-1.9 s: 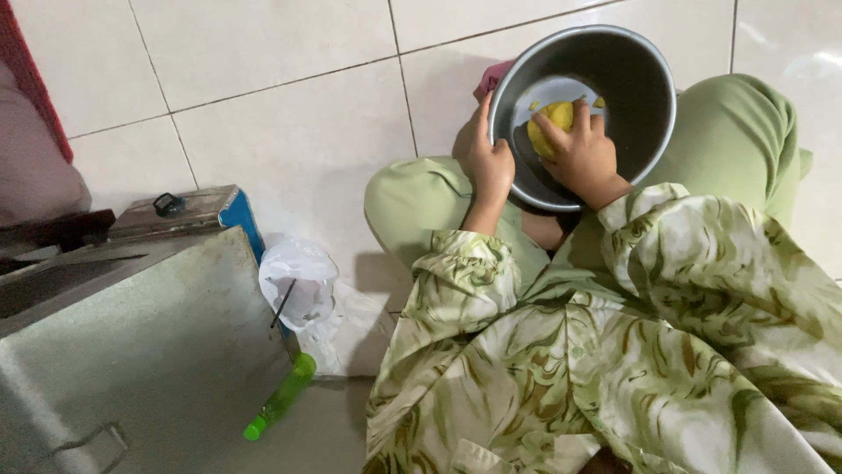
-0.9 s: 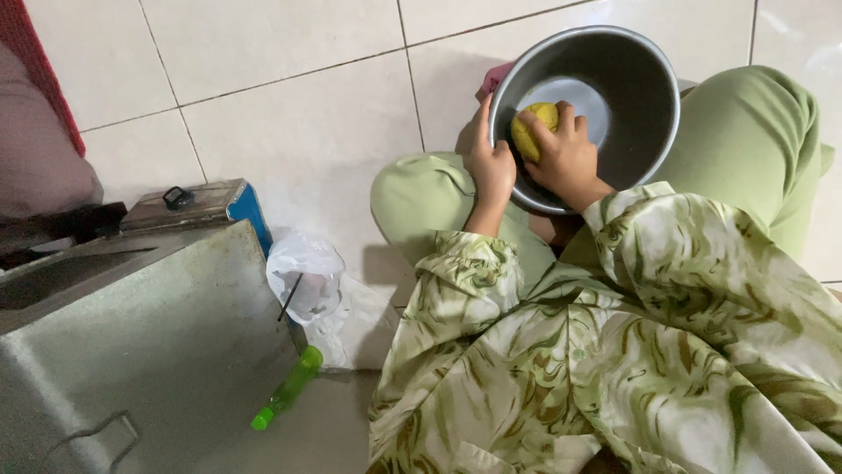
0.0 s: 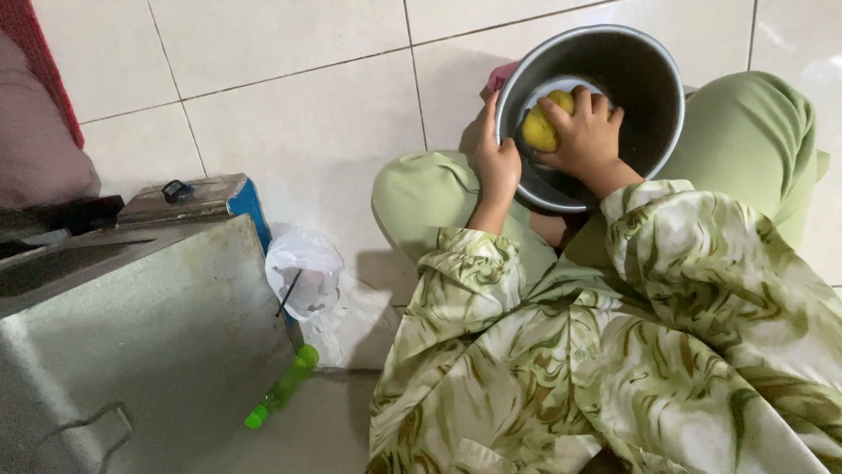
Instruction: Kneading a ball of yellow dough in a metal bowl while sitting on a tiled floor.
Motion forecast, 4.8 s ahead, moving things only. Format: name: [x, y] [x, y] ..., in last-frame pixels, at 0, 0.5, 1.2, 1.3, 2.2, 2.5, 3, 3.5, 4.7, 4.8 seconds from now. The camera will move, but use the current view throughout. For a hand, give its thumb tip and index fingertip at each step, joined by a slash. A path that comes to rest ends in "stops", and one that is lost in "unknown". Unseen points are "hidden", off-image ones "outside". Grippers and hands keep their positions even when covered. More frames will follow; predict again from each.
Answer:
yellow dough ball: [549, 121] [562, 101] [554, 128] [555, 128] [547, 122] [566, 114] [569, 112] [564, 126] [553, 129] [556, 124]
left hand: [504, 150]/[496, 95] [502, 151]/[495, 95] [503, 137]/[497, 86] [503, 138]/[495, 88] [503, 135]/[494, 82] [504, 135]/[494, 85] [507, 134]/[500, 83] [503, 137]/[494, 88] [513, 140]/[498, 88] [519, 140]/[515, 95]
right hand: [544, 154]/[543, 97] [556, 128]/[566, 73] [540, 150]/[557, 100] [542, 146]/[555, 95] [535, 155]/[537, 96] [567, 161]/[551, 111] [557, 153]/[572, 79] [562, 163]/[558, 111] [545, 173]/[538, 121] [547, 174]/[535, 118]

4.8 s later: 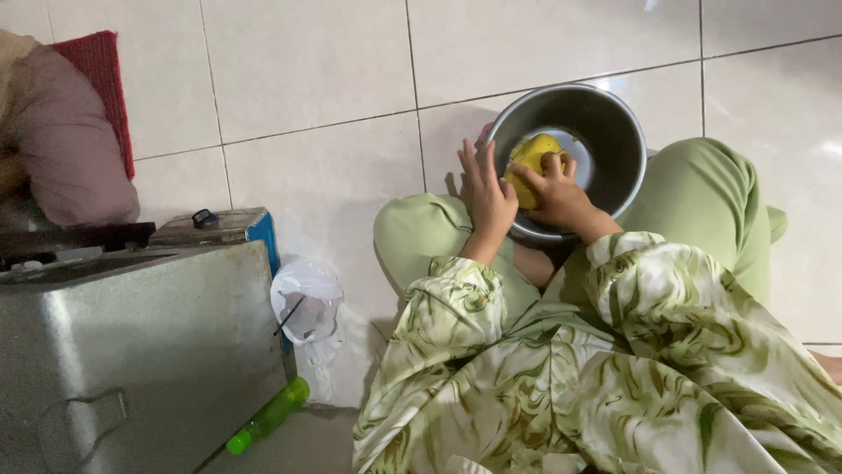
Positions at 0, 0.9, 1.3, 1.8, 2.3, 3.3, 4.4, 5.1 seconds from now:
yellow dough ball: [533, 171] [560, 159] [544, 172] [552, 161] [540, 183] [561, 174] [560, 167] [553, 175]
left hand: [498, 180]/[492, 140] [573, 185]/[570, 130] [561, 203]/[548, 153] [574, 180]/[564, 145] [554, 194]/[578, 143] [573, 203]/[577, 159] [577, 183]/[580, 151] [559, 206]/[560, 159]
right hand: [528, 214]/[514, 165] [614, 139]/[629, 110] [608, 135]/[634, 87] [611, 138]/[620, 106] [604, 142]/[613, 111] [604, 138]/[611, 109] [611, 141]/[617, 113] [611, 140]/[616, 109]

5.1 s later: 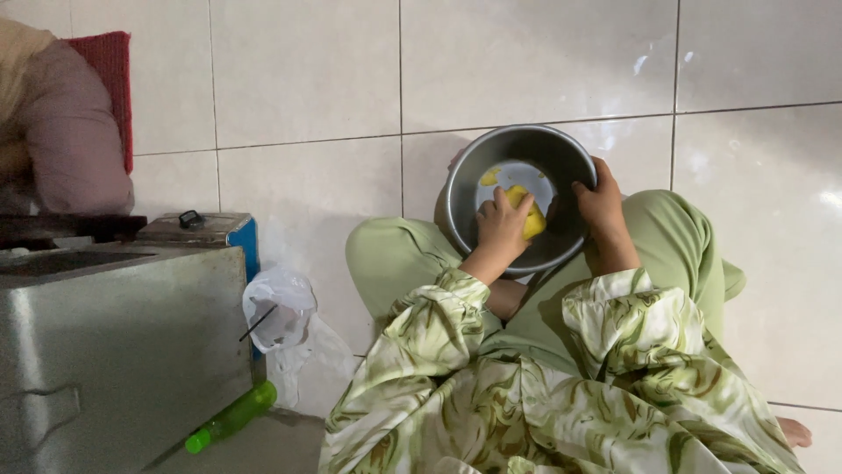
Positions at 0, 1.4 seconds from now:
left hand: [525, 244]/[529, 199] [545, 225]/[546, 189]

